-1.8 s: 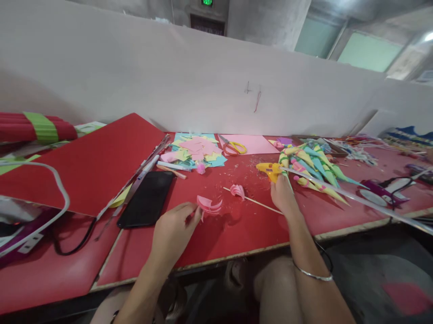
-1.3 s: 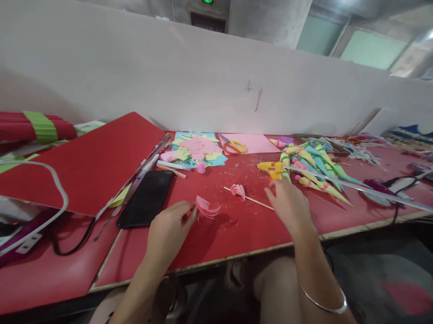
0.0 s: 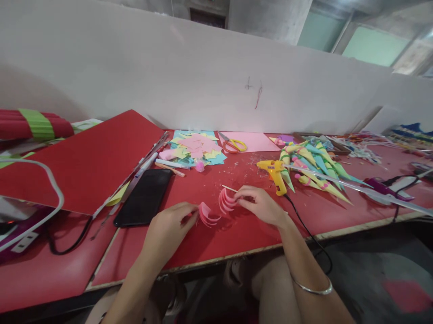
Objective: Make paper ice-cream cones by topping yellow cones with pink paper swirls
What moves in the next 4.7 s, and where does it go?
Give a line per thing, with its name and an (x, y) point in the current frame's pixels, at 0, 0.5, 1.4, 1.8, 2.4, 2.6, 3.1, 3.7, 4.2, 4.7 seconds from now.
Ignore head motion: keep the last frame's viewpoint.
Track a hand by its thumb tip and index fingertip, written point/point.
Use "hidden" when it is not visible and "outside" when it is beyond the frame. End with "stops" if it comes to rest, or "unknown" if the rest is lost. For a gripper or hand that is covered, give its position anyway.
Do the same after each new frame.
pink paper swirl: (208, 215) (209, 217) (209, 221) (213, 222) (215, 223) (215, 223) (216, 220) (216, 222) (217, 222) (215, 212)
pink paper swirl: (227, 202) (226, 213) (220, 223) hidden hidden hidden hidden hidden hidden hidden
left hand: (194, 212)/(197, 215) (197, 212)/(203, 214) (199, 214)/(204, 215) (202, 215)/(207, 218) (203, 216)/(208, 221) (204, 216)/(207, 221) (203, 215)/(209, 215) (204, 215)/(208, 216) (207, 217)/(211, 217) (205, 215)/(211, 215)
right hand: (238, 200)/(231, 202) (240, 200)/(231, 200) (223, 216)/(219, 222) (223, 213)/(218, 217) (224, 211)/(218, 216) (224, 211)/(219, 215) (225, 211)/(220, 214) (219, 218)/(218, 216) (222, 215)/(219, 217) (221, 214)/(216, 219)

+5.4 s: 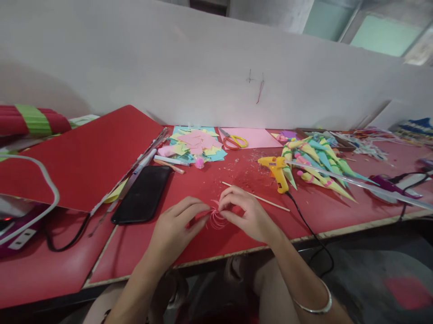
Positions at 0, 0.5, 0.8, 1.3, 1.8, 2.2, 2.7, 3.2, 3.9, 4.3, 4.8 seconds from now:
pink paper swirl: (216, 218) (219, 224) (219, 224) (221, 223) (219, 224) (219, 223) (219, 222) (219, 219) (217, 209) stops
left hand: (206, 212)/(210, 213) (208, 216)/(212, 219) (209, 215)/(213, 220) (210, 216)/(214, 220) (208, 215)/(215, 218) (208, 216)/(215, 219) (209, 216)/(216, 219) (207, 214)/(211, 218) (205, 212)/(211, 215) (206, 213)/(213, 215) (213, 228)/(210, 190)
right hand: (221, 212)/(219, 215) (217, 215)/(219, 217) (219, 214)/(221, 217) (222, 215)/(222, 218) (219, 214)/(220, 216) (218, 216)/(221, 217) (218, 216)/(220, 217) (219, 213)/(218, 216) (213, 225)/(207, 197) (210, 226)/(202, 203) (212, 218)/(207, 193)

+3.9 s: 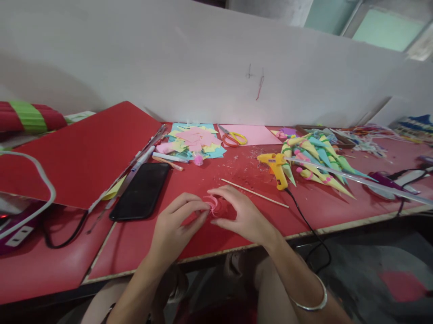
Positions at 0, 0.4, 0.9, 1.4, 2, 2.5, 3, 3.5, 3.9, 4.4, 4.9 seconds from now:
left hand: (203, 208)/(209, 212) (204, 210)/(211, 212) (211, 225)/(208, 187) (124, 201)/(122, 191) (131, 204)/(122, 191) (128, 203)/(121, 192) (126, 209)/(121, 192) (204, 216)/(205, 182) (214, 214)/(222, 191) (206, 210)/(209, 186) (205, 211)/(206, 186)
right hand: (211, 222)/(205, 194) (208, 223)/(201, 200) (211, 215)/(205, 190) (216, 206)/(213, 187) (217, 206)/(213, 188) (215, 207)/(211, 188) (215, 206)/(210, 188) (214, 208)/(212, 182) (212, 209)/(214, 179) (213, 209)/(216, 181) (219, 208)/(219, 181)

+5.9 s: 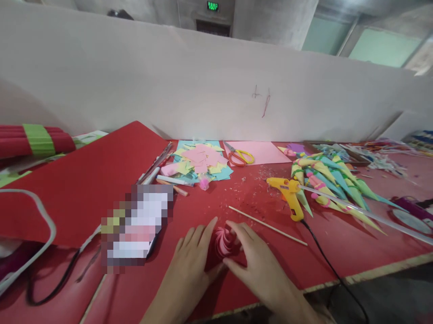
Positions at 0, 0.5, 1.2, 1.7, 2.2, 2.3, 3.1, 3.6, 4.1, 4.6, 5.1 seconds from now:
pink paper swirl: (225, 241) (226, 242) (225, 238) (216, 239) (217, 241) (218, 242) (217, 247) (217, 245) (216, 238) (217, 240) (221, 244)
left hand: (220, 258)/(216, 224) (217, 255)/(216, 225) (213, 250)/(218, 221) (211, 249)/(216, 215) (216, 251)/(221, 227) (218, 252)/(222, 229) (218, 256)/(211, 251) (222, 256)/(220, 238) (219, 247)/(219, 231) (214, 249)/(220, 231) (217, 252)/(225, 238)
right hand: (233, 259)/(226, 224) (235, 255)/(227, 225) (231, 251)/(224, 230) (227, 259)/(218, 232) (229, 255)/(221, 227) (228, 255)/(220, 229) (227, 260)/(217, 235) (227, 256)/(218, 235) (230, 248)/(223, 228) (223, 258)/(218, 228) (223, 256)/(216, 237)

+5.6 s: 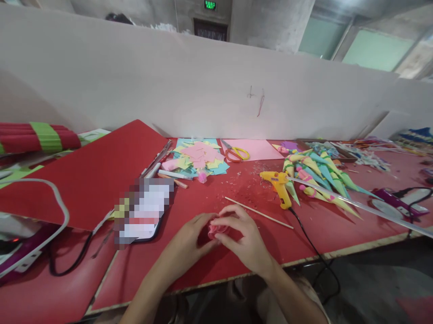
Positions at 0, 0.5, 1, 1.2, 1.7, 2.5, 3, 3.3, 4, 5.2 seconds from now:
pink paper swirl: (216, 229) (216, 231) (221, 232) (217, 236) (216, 250) (212, 227) (213, 228) (213, 225) (215, 220) (225, 213)
left hand: (218, 237)/(221, 220) (220, 239)/(216, 229) (225, 246)/(219, 216) (227, 245)/(223, 216) (227, 256)/(229, 223) (200, 240)/(216, 216) (203, 238)/(219, 212) (205, 236)/(218, 210) (213, 230)/(217, 206) (199, 221)/(205, 195)
right hand: (217, 234)/(211, 226) (217, 237)/(210, 224) (223, 228)/(216, 220) (219, 233)/(211, 226) (214, 255)/(204, 244) (209, 242)/(207, 215) (213, 237)/(208, 221) (214, 236)/(211, 216) (217, 232)/(214, 208) (223, 222)/(225, 200)

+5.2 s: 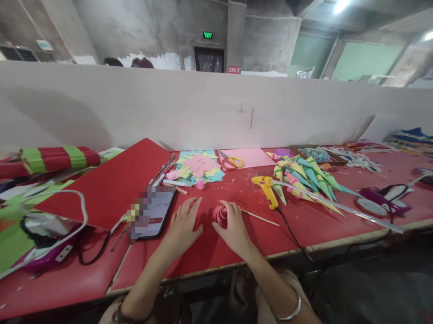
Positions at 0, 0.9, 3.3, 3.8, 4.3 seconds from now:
pink paper swirl: (220, 215) (219, 216) (214, 222) (213, 219) (225, 205)
right hand: (218, 223)/(219, 204) (217, 223)/(218, 205) (216, 234)/(220, 199) (219, 219)/(215, 214) (229, 207)/(227, 204)

